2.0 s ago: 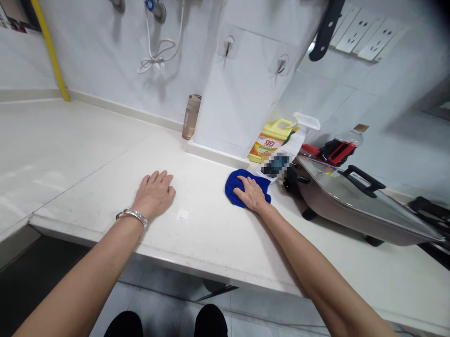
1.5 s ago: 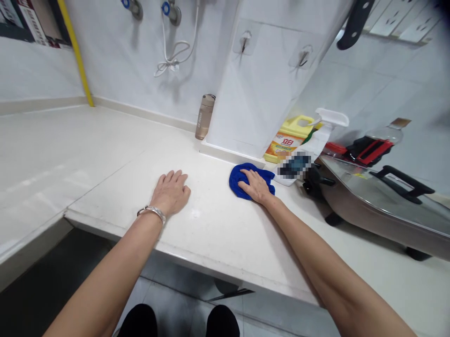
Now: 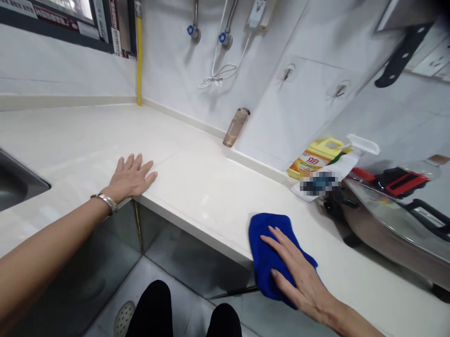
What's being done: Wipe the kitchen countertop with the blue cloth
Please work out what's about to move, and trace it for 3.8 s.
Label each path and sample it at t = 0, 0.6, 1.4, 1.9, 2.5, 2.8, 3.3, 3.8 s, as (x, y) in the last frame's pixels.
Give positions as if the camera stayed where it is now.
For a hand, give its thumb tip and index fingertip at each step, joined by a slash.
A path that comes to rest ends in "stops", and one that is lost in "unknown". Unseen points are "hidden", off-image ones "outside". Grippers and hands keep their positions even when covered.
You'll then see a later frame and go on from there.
blue cloth: (278, 256) (191, 200) (206, 162) (218, 168) (198, 182) (207, 167) (216, 155) hidden
right hand: (271, 271)/(262, 239) (180, 207)/(176, 188) (197, 162)/(197, 155) (210, 168)/(212, 161) (189, 186)/(189, 173) (197, 167)/(199, 159) (207, 152)/(211, 149) unknown

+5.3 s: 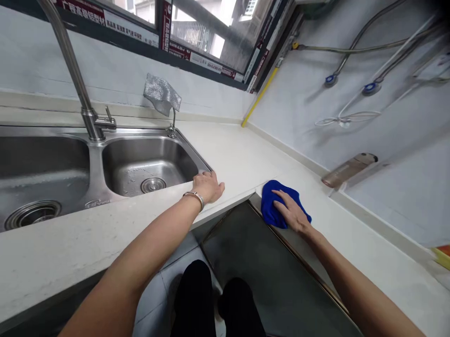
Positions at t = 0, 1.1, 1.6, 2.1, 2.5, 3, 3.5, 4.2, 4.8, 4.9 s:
blue cloth: (283, 204) (210, 155) (214, 148) (241, 160) (244, 175) (213, 164) (199, 151) (195, 147) (205, 163) (205, 163)
right hand: (274, 200)/(272, 192) (201, 155)/(197, 148) (206, 145)/(205, 141) (234, 160)/(231, 155) (236, 176)/(233, 167) (209, 170)/(200, 164) (190, 156)/(186, 149) (187, 154)/(187, 149) (206, 169)/(202, 166) (204, 168)/(199, 163)

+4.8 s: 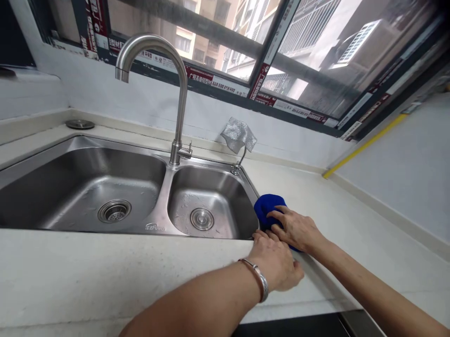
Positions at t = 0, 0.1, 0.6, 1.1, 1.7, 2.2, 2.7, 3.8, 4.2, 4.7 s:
blue cloth: (273, 214) (273, 214) (261, 190) (258, 195) (331, 269) (329, 260) (285, 209) (313, 201) (372, 236) (441, 294)
left hand: (301, 265)/(276, 242) (300, 264)/(276, 239) (302, 266)/(277, 240) (301, 264)/(278, 242) (329, 314)/(326, 310) (331, 310)/(335, 309) (320, 295)/(325, 296) (310, 280)/(326, 289) (316, 276)/(331, 287) (320, 271)/(330, 279)
right hand: (273, 223)/(267, 216) (271, 221)/(264, 211) (251, 199)/(248, 190) (257, 206)/(251, 201) (334, 273)/(317, 255) (322, 263)/(304, 239) (277, 211)/(267, 198) (301, 194)/(301, 189) (354, 224)/(355, 219) (413, 274)/(413, 265)

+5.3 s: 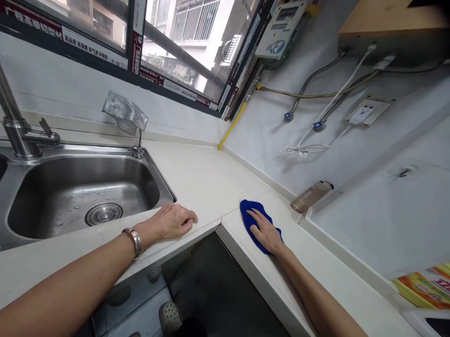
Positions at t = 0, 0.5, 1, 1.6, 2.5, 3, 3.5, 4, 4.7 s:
blue cloth: (259, 225) (247, 234) (228, 205) (215, 203) (250, 214) (285, 215) (268, 196) (227, 175) (191, 191)
left hand: (187, 221)/(195, 224) (188, 219)/(195, 223) (188, 219)/(196, 223) (190, 216)/(198, 213) (187, 216)/(194, 220) (190, 214)/(193, 219) (187, 216)/(193, 221) (188, 216)/(195, 221) (184, 200)/(190, 189)
right hand: (252, 225)/(247, 212) (240, 237)/(232, 218) (219, 205)/(216, 195) (204, 204)/(203, 193) (248, 215)/(245, 206) (277, 209)/(280, 208) (259, 191)/(263, 191) (217, 173)/(220, 170) (176, 199)/(176, 185)

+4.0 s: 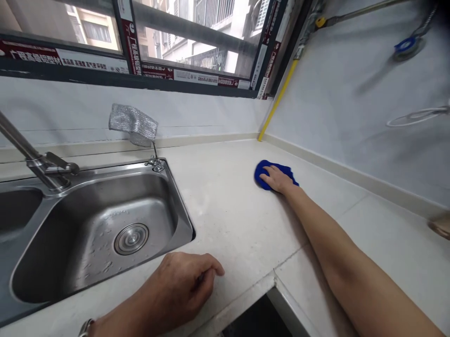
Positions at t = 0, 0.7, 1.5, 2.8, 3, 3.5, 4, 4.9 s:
blue cloth: (274, 176) (217, 215) (222, 248) (210, 301) (234, 281) (247, 270) outside outside
left hand: (208, 273)/(222, 278) (197, 249)/(207, 226) (219, 251)/(220, 226) (228, 334)/(236, 270) (257, 312)/(259, 259) (265, 307)/(273, 262) outside outside
right hand: (258, 175)/(262, 169) (197, 228)/(197, 205) (301, 287)/(284, 269) (303, 280)/(288, 268) (306, 275)/(290, 265) (310, 279)/(292, 267) (309, 292)/(290, 277) (307, 295)/(289, 280)

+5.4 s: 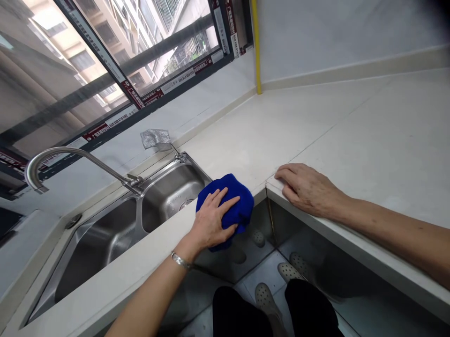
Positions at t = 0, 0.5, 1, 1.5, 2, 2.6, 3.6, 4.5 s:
blue cloth: (225, 210) (214, 219) (132, 282) (85, 317) (83, 316) (167, 255) (184, 243) (156, 264)
left hand: (233, 226)/(238, 199) (221, 240)/(226, 211) (134, 303)/(139, 272) outside/(85, 306) (92, 336)/(93, 301) (180, 273)/(175, 244) (193, 261)/(191, 234) (160, 266)/(166, 244)

